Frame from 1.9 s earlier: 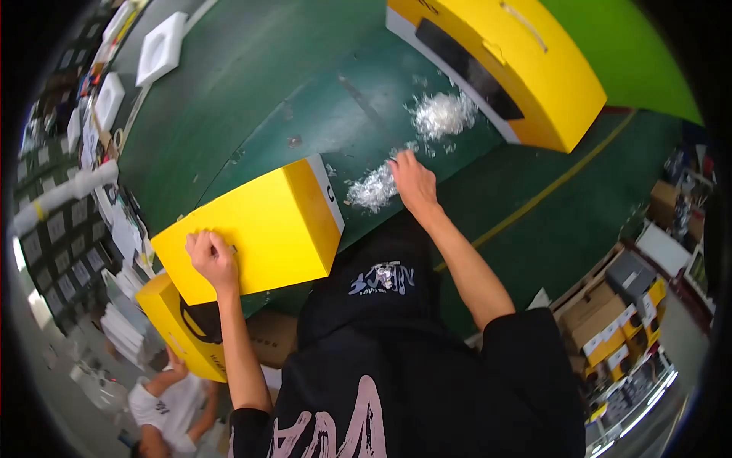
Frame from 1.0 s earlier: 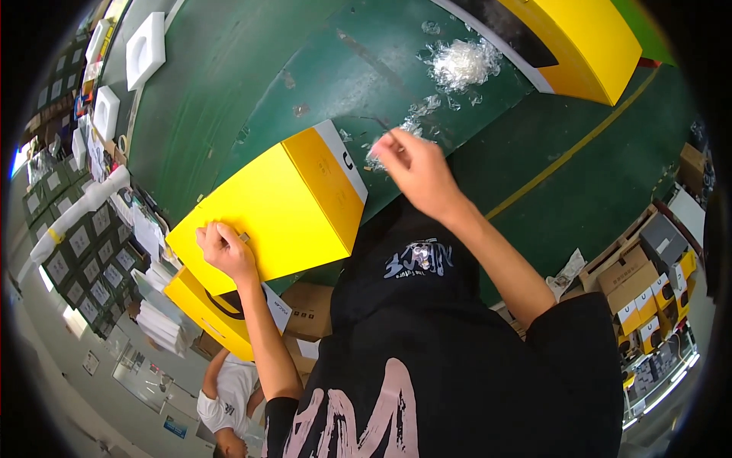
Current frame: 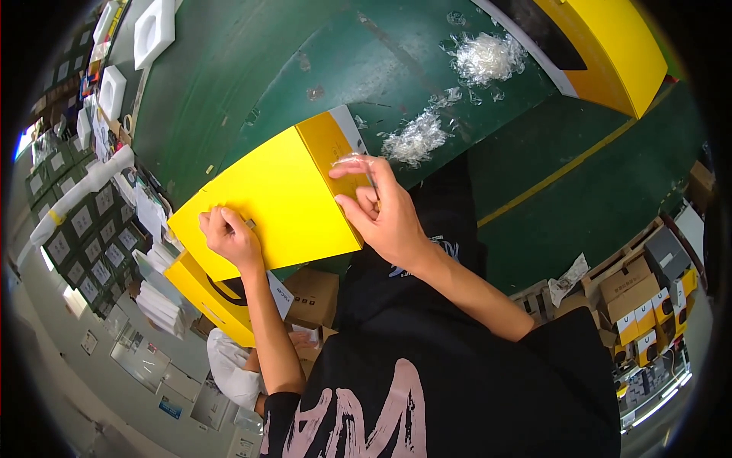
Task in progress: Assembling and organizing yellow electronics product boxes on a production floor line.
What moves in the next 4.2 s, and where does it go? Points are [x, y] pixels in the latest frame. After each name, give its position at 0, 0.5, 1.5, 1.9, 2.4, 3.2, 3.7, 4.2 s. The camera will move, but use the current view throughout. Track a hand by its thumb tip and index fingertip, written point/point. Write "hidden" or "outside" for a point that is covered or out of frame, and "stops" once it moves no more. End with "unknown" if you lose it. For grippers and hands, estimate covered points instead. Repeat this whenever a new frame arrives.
thin metal blade: [368, 174] [369, 173] [354, 194] [348, 203] [328, 194] [323, 204] [345, 221] [338, 267]
clear seal sticker: [345, 160] [349, 163] [352, 164] [343, 180] [339, 176] [339, 178] [351, 194] [343, 233]
left hand: [223, 207]/[229, 219] [222, 208]/[230, 221] [220, 212]/[227, 226] [220, 210]/[227, 224] [225, 207]/[230, 222] [227, 203]/[234, 215] [227, 204]/[235, 217] [344, 235]/[334, 232]
right hand: [346, 200]/[349, 164] [348, 194]/[354, 162] [366, 185]/[357, 166] [360, 194]/[348, 178] [353, 191]/[347, 177] [351, 191]/[345, 179] [370, 203]/[366, 198] [365, 251]/[346, 239]

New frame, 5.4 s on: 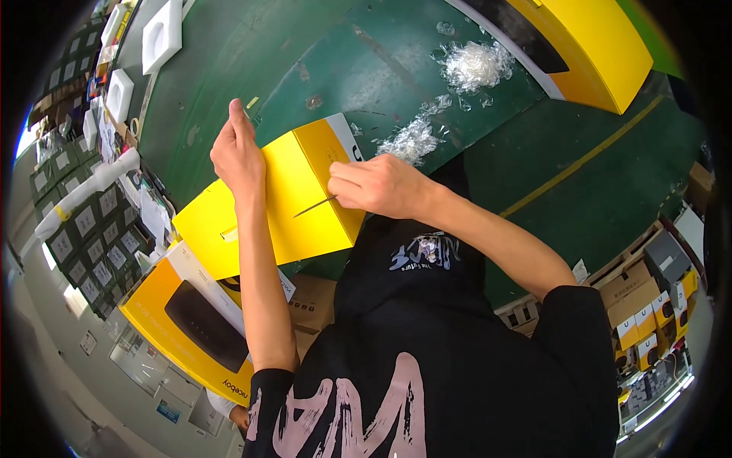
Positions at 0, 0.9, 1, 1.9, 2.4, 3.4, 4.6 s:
thin metal blade: [316, 206] [335, 162] [348, 165] [337, 160] [335, 159] [336, 156] [357, 148]
left hand: [235, 104]/[248, 140] [239, 110]/[240, 124] [239, 110]/[238, 119] [253, 104]/[255, 121] [247, 103]/[248, 124] [234, 104]/[258, 124] [234, 104]/[260, 127]
right hand: [347, 193]/[346, 189] [331, 184]/[335, 179] [339, 189]/[344, 185] [332, 188]/[339, 187] [330, 190]/[337, 184] [330, 184]/[339, 193] [332, 182]/[341, 175]

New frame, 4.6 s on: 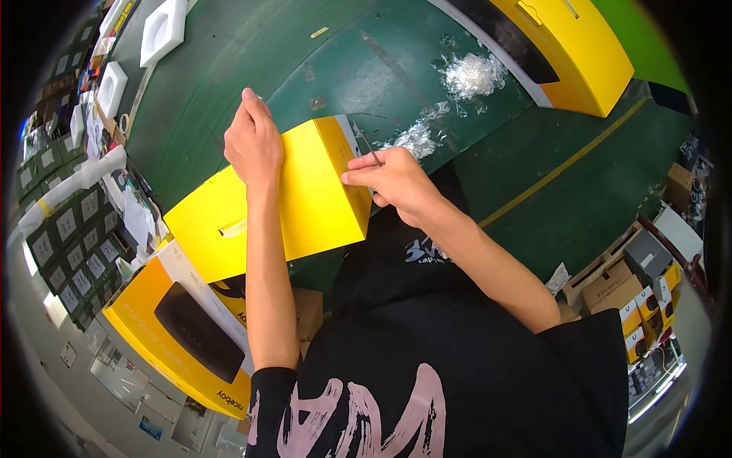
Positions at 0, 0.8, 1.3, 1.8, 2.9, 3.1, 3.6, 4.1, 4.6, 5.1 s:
yellow speaker box with handle: [274, 199] [273, 201] [272, 200] [272, 199] [271, 195] [271, 195] [271, 195] [260, 205] [260, 201] [245, 37]
thin metal blade: [367, 144] [363, 141] [379, 150] [367, 147] [470, 67] [460, 63] [427, 52] [378, 40] [506, 106] [472, 104]
left hand: [249, 91]/[269, 120] [253, 91]/[269, 115] [251, 92]/[267, 118] [255, 92]/[268, 118] [377, 87]/[362, 81] [443, 78]/[430, 78] [464, 104]/[453, 85] [262, 264]/[267, 244] [213, 223]/[224, 195] [153, 81]/[190, 51]
right hand: [342, 176]/[349, 170] [339, 174]/[349, 173] [354, 183]/[362, 179] [345, 179]/[349, 171] [467, 79]/[470, 75] [473, 78]/[469, 70] [481, 77]/[473, 71] [385, 51]/[385, 60] [494, 118]/[496, 137] [470, 110]/[465, 118]

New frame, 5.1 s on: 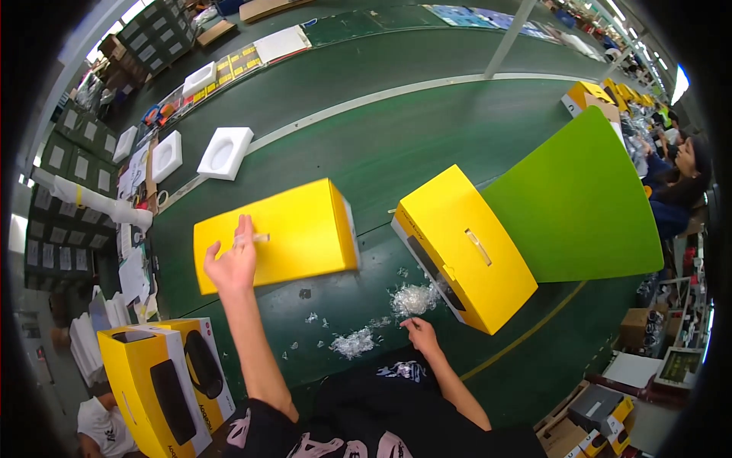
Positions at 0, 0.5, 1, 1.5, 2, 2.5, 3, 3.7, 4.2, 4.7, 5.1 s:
yellow speaker box with handle: [277, 235] [310, 193] stops
yellow speaker box with handle: [154, 393] [154, 393] [154, 393] [155, 396] [235, 385] [292, 346] [301, 349] [299, 349] stops
thin metal blade: [408, 315] [380, 299] [348, 280] hidden hidden hidden [368, 340] [368, 342] [463, 289] hidden hidden
left hand: [218, 238]/[241, 222] [294, 283]/[306, 277] [247, 445]/[249, 441] [169, 453]/[162, 438] [181, 421]/[178, 399] [213, 363]/[217, 354] [290, 314]/[285, 308] stops
right hand: [405, 320]/[401, 324] [404, 307]/[404, 310] [352, 290]/[353, 303] [132, 319]/[134, 319] [288, 304]/[282, 297] [367, 315]/[363, 311] [374, 350]/[379, 358] [374, 345]/[384, 361] [446, 300]/[446, 321] [356, 320]/[364, 333] [357, 313]/[363, 325]

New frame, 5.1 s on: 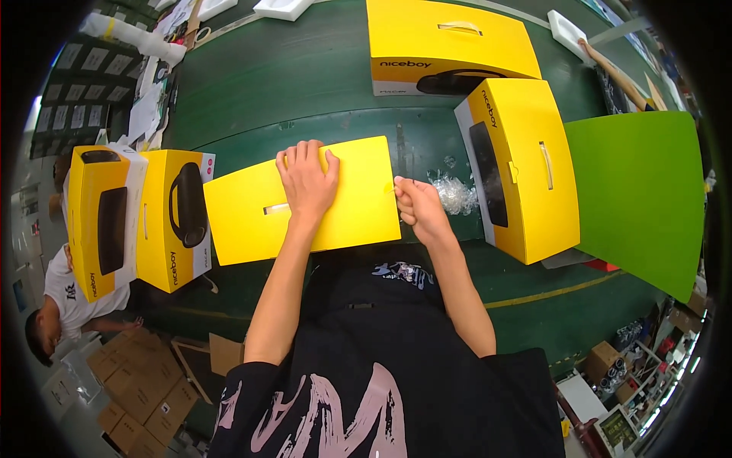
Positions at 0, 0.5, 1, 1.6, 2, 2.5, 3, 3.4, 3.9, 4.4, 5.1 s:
yellow speaker box with handle: [307, 200] [310, 197] [299, 206] [302, 197] [295, 175] [344, 162] stops
thin metal blade: hidden hidden hidden hidden hidden hidden [425, 197] [427, 198] [503, 198] [439, 168] hidden
left hand: [327, 152]/[318, 149] [325, 157]/[319, 149] [295, 199]/[287, 195] [291, 183]/[287, 200] [248, 154]/[263, 167] [290, 156]/[309, 152] [288, 166]/[303, 148] [293, 168]/[304, 151] stops
right hand: [398, 178]/[400, 194] [454, 181]/[453, 192] [453, 196]/[460, 212] [453, 218]/[446, 231] [475, 224]/[469, 237] [442, 233]/[427, 241] [431, 213]/[429, 218] [433, 211]/[428, 217] [509, 205]/[502, 208] [434, 177]/[432, 191] [453, 167]/[446, 181]

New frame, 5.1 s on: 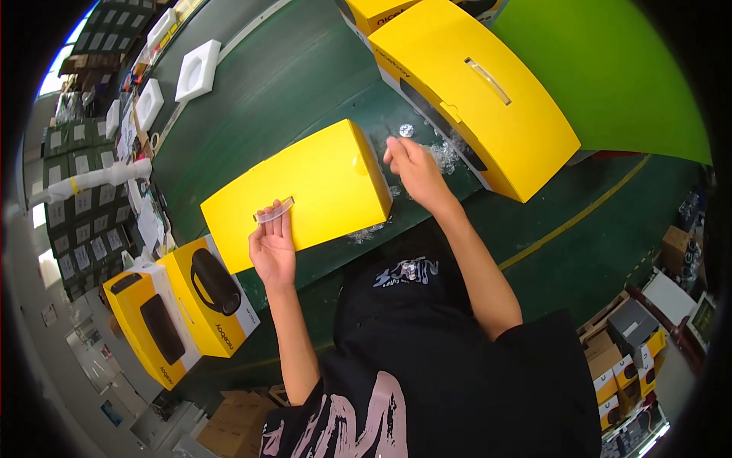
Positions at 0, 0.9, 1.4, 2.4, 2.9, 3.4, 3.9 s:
thin metal blade: hidden [374, 160] [376, 154] [368, 141] [363, 139] [366, 146] [368, 153]
right hand: [388, 144]/[393, 161] [393, 165]/[392, 165] [397, 153]/[398, 152] [375, 117]/[378, 120] [364, 124]/[371, 124] [358, 135]/[374, 120] [369, 172]/[373, 149]

